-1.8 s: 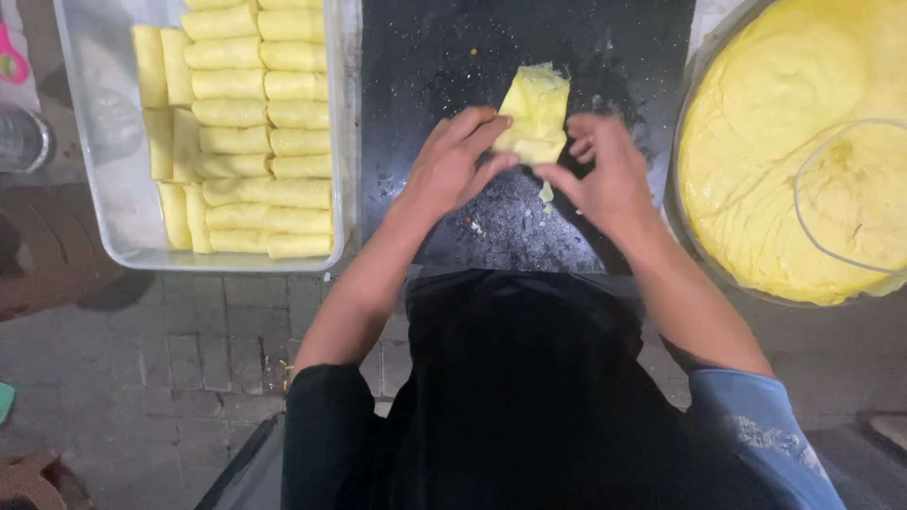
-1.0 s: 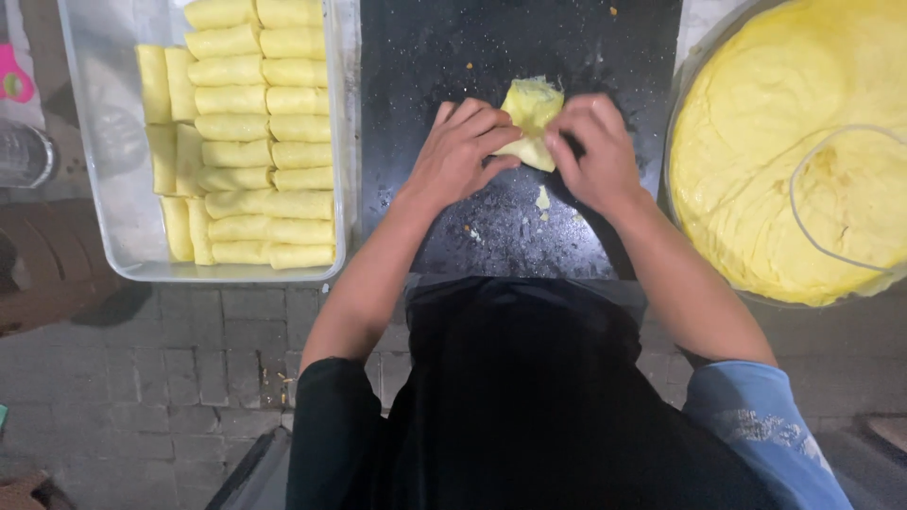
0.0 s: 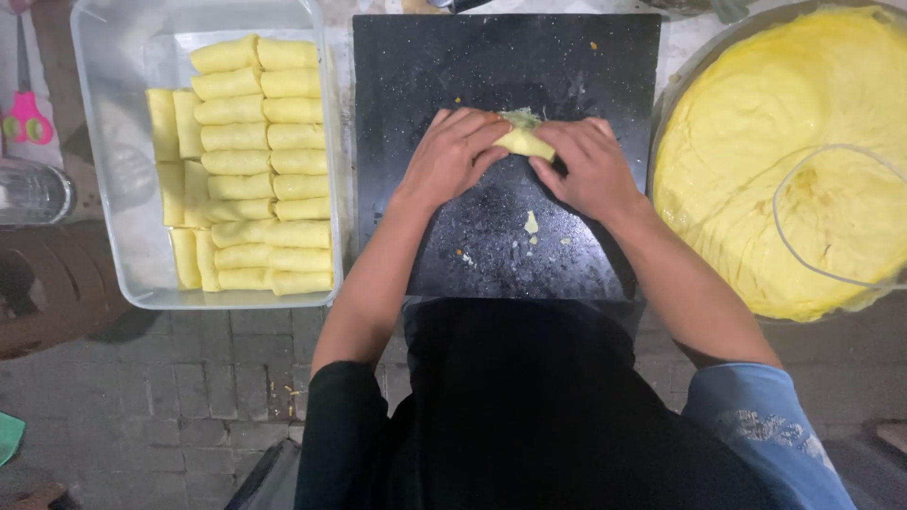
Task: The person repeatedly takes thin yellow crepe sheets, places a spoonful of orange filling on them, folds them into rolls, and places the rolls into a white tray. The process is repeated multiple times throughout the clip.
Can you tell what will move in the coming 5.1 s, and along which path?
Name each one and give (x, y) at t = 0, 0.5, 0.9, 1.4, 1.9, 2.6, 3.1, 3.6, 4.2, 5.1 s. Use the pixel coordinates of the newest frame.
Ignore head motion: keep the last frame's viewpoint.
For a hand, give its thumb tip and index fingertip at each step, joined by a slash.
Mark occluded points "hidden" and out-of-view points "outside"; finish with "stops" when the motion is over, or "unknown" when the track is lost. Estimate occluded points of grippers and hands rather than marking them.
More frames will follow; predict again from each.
yellow crepe roll: (523, 139) (527, 119) (534, 121) (499, 222) (260, 213) (290, 217) hidden hidden hidden hidden
left hand: (508, 153)/(513, 131) (511, 95)/(498, 78) (526, 133)/(527, 95) (479, 236)/(480, 228) (241, 225)/(252, 194) (285, 208)/(283, 187) (313, 201)/(308, 173) (712, 154)/(719, 129) (771, 68)/(806, 36) (773, 69)/(807, 55)
right hand: (530, 157)/(532, 133) (559, 104)/(563, 91) (527, 130)/(525, 105) (519, 240)/(497, 188) (299, 221)/(273, 205) (308, 246)/(329, 243) (695, 150)/(692, 144) (825, 85)/(826, 113) (820, 95)/(807, 97) (809, 81)/(818, 73)

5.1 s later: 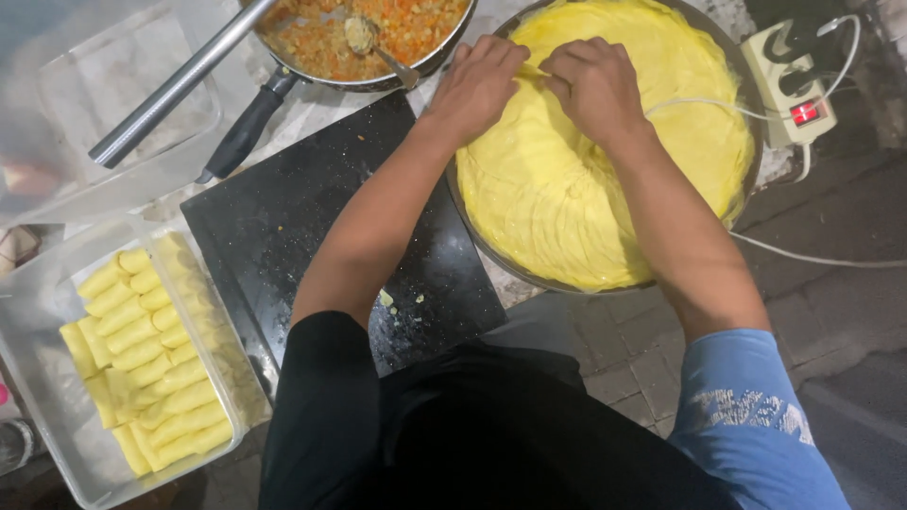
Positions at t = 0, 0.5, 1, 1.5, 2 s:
left hand: (507, 83)/(525, 61) (491, 87)/(502, 82) (487, 83)/(498, 76) (523, 61)/(525, 63) (526, 57)/(525, 75)
right hand: (542, 77)/(543, 68) (562, 102)/(576, 71) (555, 94)/(562, 73) (550, 78)/(553, 82) (551, 83)/(553, 90)

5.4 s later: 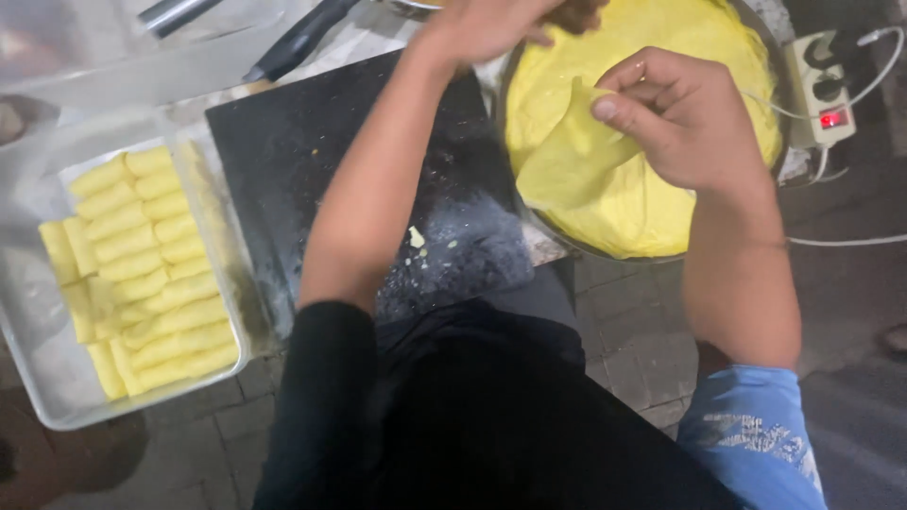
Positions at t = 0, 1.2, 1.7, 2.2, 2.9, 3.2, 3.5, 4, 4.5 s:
thin yellow crepe wrapper: (574, 153) (383, 211) (366, 209) stops
metal spoon: hidden hidden hidden hidden outside outside outside (411, 199) (403, 248)
left hand: (545, 1)/(589, 20) (305, 229)/(318, 252) (376, 276)/(355, 241) (358, 293)/(346, 276) (352, 288)/(345, 273) (351, 291)/(346, 274) (351, 294)/(346, 278) (337, 286)/(334, 267) (375, 255)/(380, 241)
right hand: (592, 107)/(596, 100) (332, 155)/(339, 157) (409, 224)/(395, 209) outside outside outside outside (457, 214)/(443, 200) (439, 258)/(422, 250)

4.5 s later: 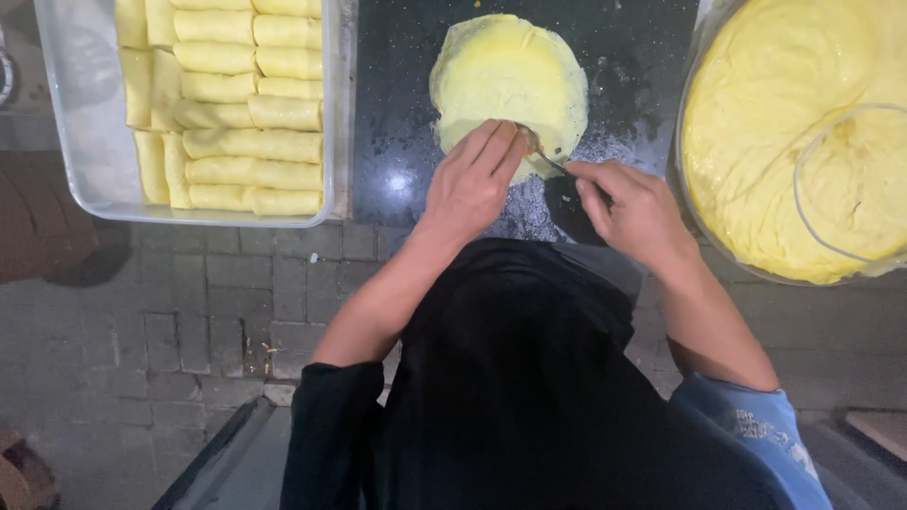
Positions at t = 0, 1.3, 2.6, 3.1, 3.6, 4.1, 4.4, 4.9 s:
metal spoon: (546, 156) hidden hidden hidden outside outside outside (591, 99)
left hand: (513, 151)/(523, 137) (486, 153)/(491, 148) (472, 160)/(482, 119) (454, 174)/(454, 120) (461, 167)/(454, 127) (466, 167)/(459, 127) (466, 167)/(457, 126) (460, 170)/(452, 137)

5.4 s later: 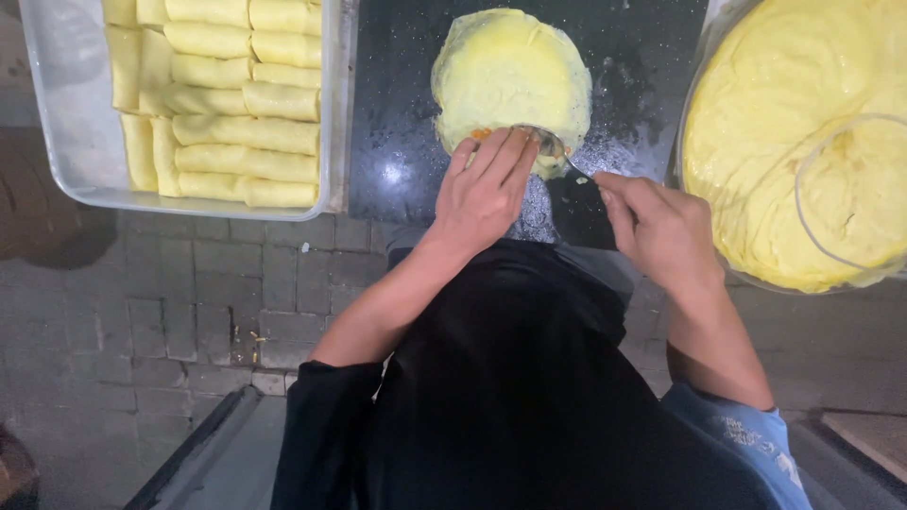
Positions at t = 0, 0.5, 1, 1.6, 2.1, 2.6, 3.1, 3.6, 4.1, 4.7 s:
left hand: (523, 162)/(537, 142) (508, 152)/(516, 150) (479, 174)/(473, 172) (495, 169)/(486, 163) (502, 124)/(496, 123) (483, 125)/(483, 101) (479, 139)/(473, 110) (451, 129)/(447, 124) (504, 143)/(505, 133) (505, 128)/(524, 95)

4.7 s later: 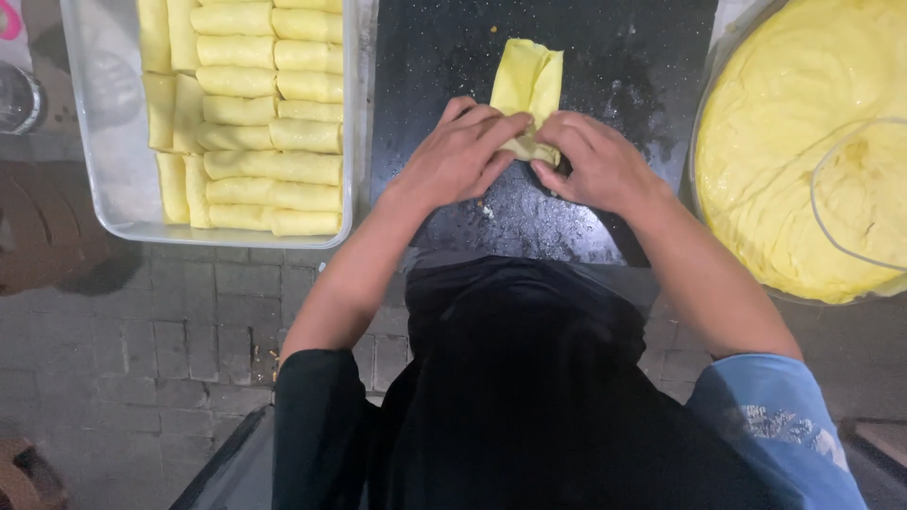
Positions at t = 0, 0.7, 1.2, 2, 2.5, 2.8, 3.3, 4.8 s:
thin yellow crepe wrapper: (527, 101) (524, 96) (526, 92) (522, 73) (530, 65) (528, 55) (537, 51) (288, 70)
left hand: (514, 153)/(531, 123) (504, 146)/(489, 106) (512, 111)/(512, 87) (522, 76)/(509, 56) (521, 60)/(519, 41) (522, 27)/(510, 23) (521, 66)/(526, 25) (281, 110)/(275, 71)
right hand: (534, 163)/(537, 140) (547, 151)/(560, 109) (543, 114)/(548, 101) (540, 88)/(538, 71) (533, 90)/(542, 57) (550, 44)/(545, 40) (534, 71)/(530, 30) (576, 157)/(581, 130)

